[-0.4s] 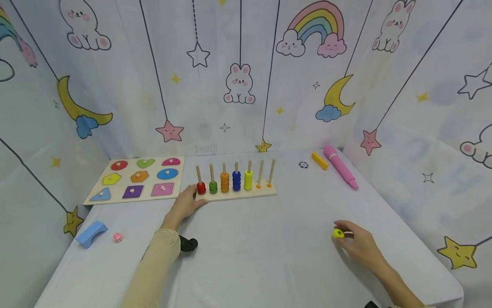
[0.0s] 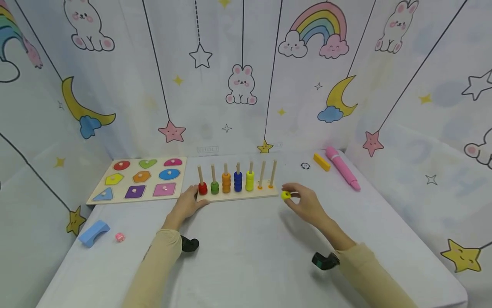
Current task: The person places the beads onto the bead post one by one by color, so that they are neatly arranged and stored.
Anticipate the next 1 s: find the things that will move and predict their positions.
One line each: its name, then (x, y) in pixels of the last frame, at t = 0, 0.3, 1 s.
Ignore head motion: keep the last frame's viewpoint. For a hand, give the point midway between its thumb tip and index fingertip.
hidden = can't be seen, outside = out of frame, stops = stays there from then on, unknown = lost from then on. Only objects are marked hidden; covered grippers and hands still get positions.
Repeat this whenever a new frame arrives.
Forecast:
yellow bead: (286, 196) (262, 167) (252, 161)
right hand: (286, 194) (263, 167) (252, 159)

